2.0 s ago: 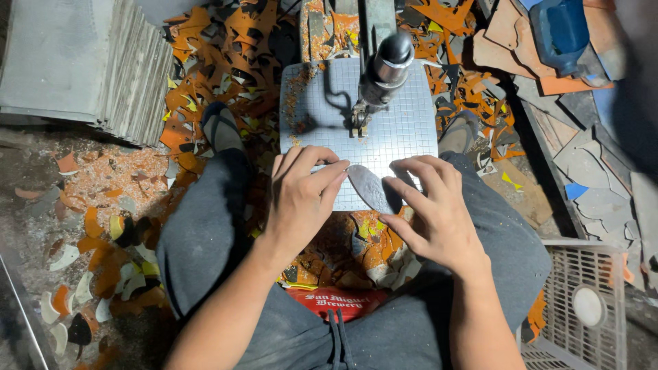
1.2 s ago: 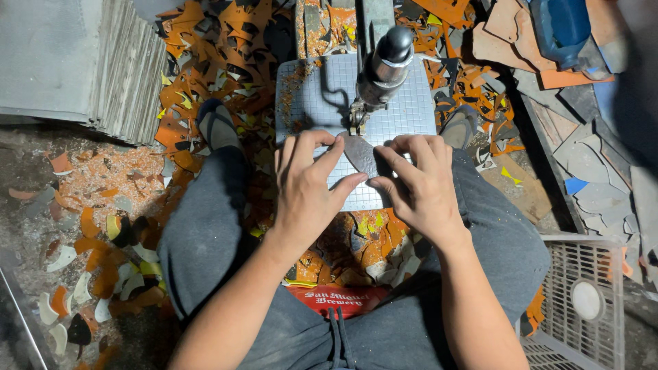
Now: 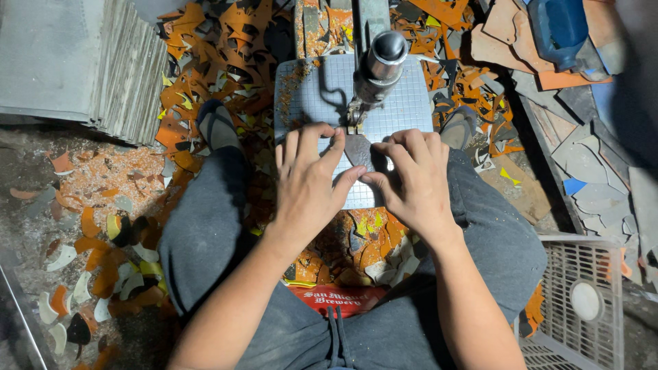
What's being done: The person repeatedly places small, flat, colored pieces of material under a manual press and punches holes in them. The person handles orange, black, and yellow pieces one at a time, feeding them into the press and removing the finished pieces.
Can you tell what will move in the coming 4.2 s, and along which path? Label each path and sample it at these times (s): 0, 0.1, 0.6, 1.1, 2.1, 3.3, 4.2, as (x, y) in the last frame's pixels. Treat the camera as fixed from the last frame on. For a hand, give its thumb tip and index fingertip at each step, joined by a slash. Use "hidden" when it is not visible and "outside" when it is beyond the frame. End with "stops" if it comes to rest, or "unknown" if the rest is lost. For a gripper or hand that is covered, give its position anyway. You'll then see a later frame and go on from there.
dark gray curved flat piece: (358, 150) (357, 149) (358, 147) (354, 146) (347, 142) stops
left hand: (361, 172)/(342, 134) (361, 170)/(340, 133) (356, 166)/(339, 126) (351, 162)/(338, 124) (340, 147)/(340, 116) (352, 163)/(337, 129) (347, 156)/(335, 126)
right hand: (363, 178)/(378, 146) (362, 178)/(379, 146) (356, 175)/(382, 151) (350, 172)/(378, 149) (341, 163)/(367, 147) (357, 196)/(364, 160) (351, 190)/(360, 154)

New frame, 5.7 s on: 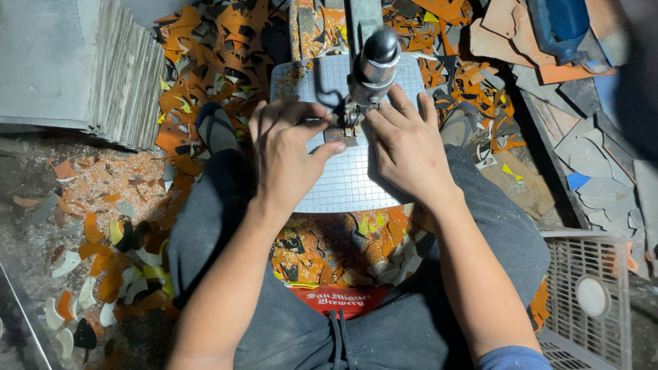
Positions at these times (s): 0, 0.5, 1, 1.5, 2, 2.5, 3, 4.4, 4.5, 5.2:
dark gray curved flat piece: (337, 129) (335, 125) (335, 119) (337, 114) (335, 98) (310, 99) (319, 151) (628, 295) hidden hidden
left hand: (343, 149)/(330, 126) (341, 142)/(327, 120) (338, 138)/(328, 120) (340, 132)/(329, 119) (334, 107)/(325, 111) (306, 132)/(297, 127) (325, 185)/(315, 168) (348, 293)/(356, 280) (347, 273)/(350, 264) (342, 270)/(342, 265)
right hand: (377, 136)/(370, 115) (377, 135)/(371, 113) (378, 134)/(373, 109) (379, 133)/(374, 103) (379, 126)/(379, 92) (385, 142)/(383, 110) (385, 138)/(389, 118) (594, 266)/(627, 259) (503, 257)/(515, 241) (373, 247)/(371, 235)

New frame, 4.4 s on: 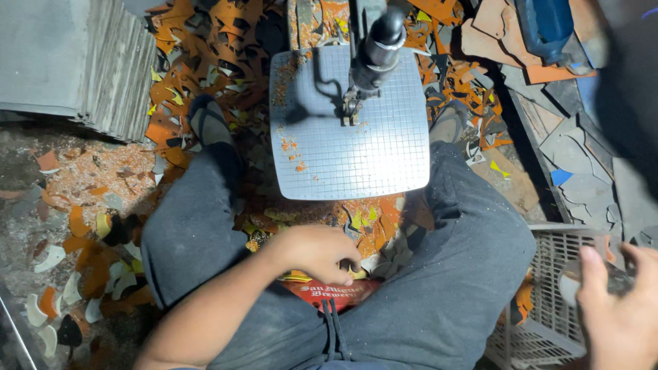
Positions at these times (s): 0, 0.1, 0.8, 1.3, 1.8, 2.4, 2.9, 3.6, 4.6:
orange curved flat piece: hidden hidden hidden (383, 219) (352, 171) (353, 155) (355, 147) (354, 144) (355, 141)
left hand: (344, 283)/(351, 271) (341, 265)/(343, 257) (335, 264)/(334, 260) (366, 225)/(360, 231) (336, 167)/(335, 175) (349, 175)/(334, 143) (354, 171)/(335, 136) (354, 166)/(336, 134) (354, 158)/(337, 131)
right hand: (578, 252)/(608, 246) (494, 244)/(505, 229) (367, 239)/(366, 227) (409, 195)/(407, 175) (365, 196)/(375, 160) (363, 181)/(376, 151) (362, 171)/(376, 142) (360, 168)/(375, 140) (356, 164)/(378, 143)

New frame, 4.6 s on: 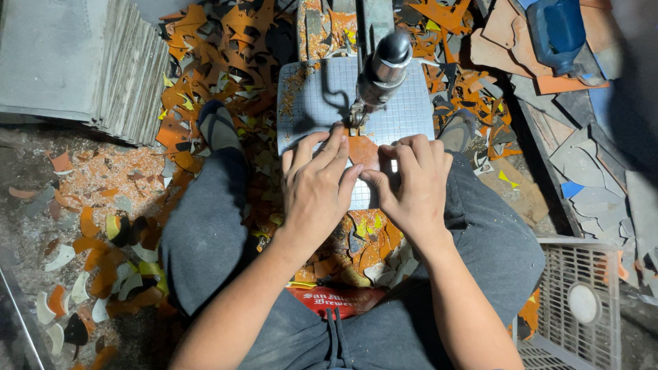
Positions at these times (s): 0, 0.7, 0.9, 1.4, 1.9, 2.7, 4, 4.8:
orange curved flat piece: (362, 151) (358, 147) (355, 147) (352, 144) (347, 141) (349, 141) (344, 133) (341, 126)
left hand: (361, 168)/(344, 140) (352, 159)/(341, 132) (347, 155)/(342, 129) (342, 149)/(340, 128) (338, 142)/(339, 125) (353, 158)/(338, 131) (346, 151)/(335, 127) (345, 141)/(336, 122)
right hand: (362, 174)/(386, 153) (356, 170)/(380, 154) (352, 168)/(377, 155) (346, 163)/(371, 154) (338, 159)/(367, 152) (365, 188)/(362, 156) (376, 164)/(373, 131) (378, 140)/(375, 115)

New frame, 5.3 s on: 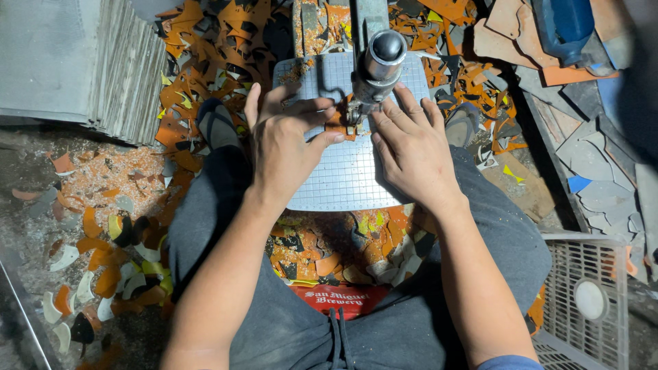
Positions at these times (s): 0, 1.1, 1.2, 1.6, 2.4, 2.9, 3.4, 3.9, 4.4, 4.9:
orange curved flat piece: (337, 120) (340, 95) (344, 85) (319, 95) (336, 169) (477, 195) hidden hidden hidden hidden
left hand: (341, 137)/(331, 117) (339, 105)/(335, 101) (339, 85)/(335, 90) (312, 124)/(305, 116) (343, 202)/(335, 200) (346, 215)/(336, 212) (348, 261)/(346, 251) (335, 264)/(335, 253) (366, 267)/(371, 259) (338, 178)/(333, 152)
right hand: (378, 136)/(374, 113) (379, 129)/(380, 99) (378, 123)/(381, 92) (388, 142)/(376, 114) (421, 143)/(442, 130) (471, 222)/(501, 209) (352, 267)/(375, 262) (365, 252)/(367, 243) (400, 259)/(389, 250) (382, 178)/(385, 163)

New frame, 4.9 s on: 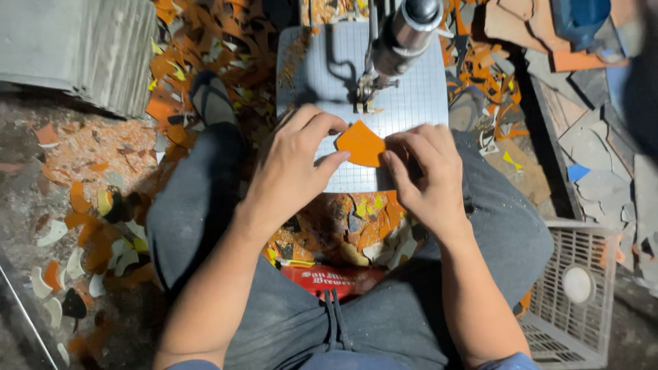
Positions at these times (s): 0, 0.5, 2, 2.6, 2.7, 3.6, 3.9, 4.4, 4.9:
orange curved flat piece: (362, 145) (364, 144) (375, 165) (366, 145) (366, 143) (370, 133) (370, 133) (369, 130) (366, 126)
left hand: (344, 155)/(341, 128) (358, 169)/(351, 126) (350, 178)/(355, 155) (353, 167)/(348, 129) (358, 168)/(348, 128) (371, 159)/(350, 117) (370, 155)/(351, 118) (370, 151)/(351, 114) (362, 146)/(349, 110)
right hand: (389, 158)/(393, 142) (388, 170)/(392, 146) (406, 176)/(398, 157) (377, 181)/(390, 142) (376, 174)/(390, 137) (377, 159)/(392, 125) (373, 159)/(393, 123) (371, 155)/(391, 123) (363, 153)/(387, 125)

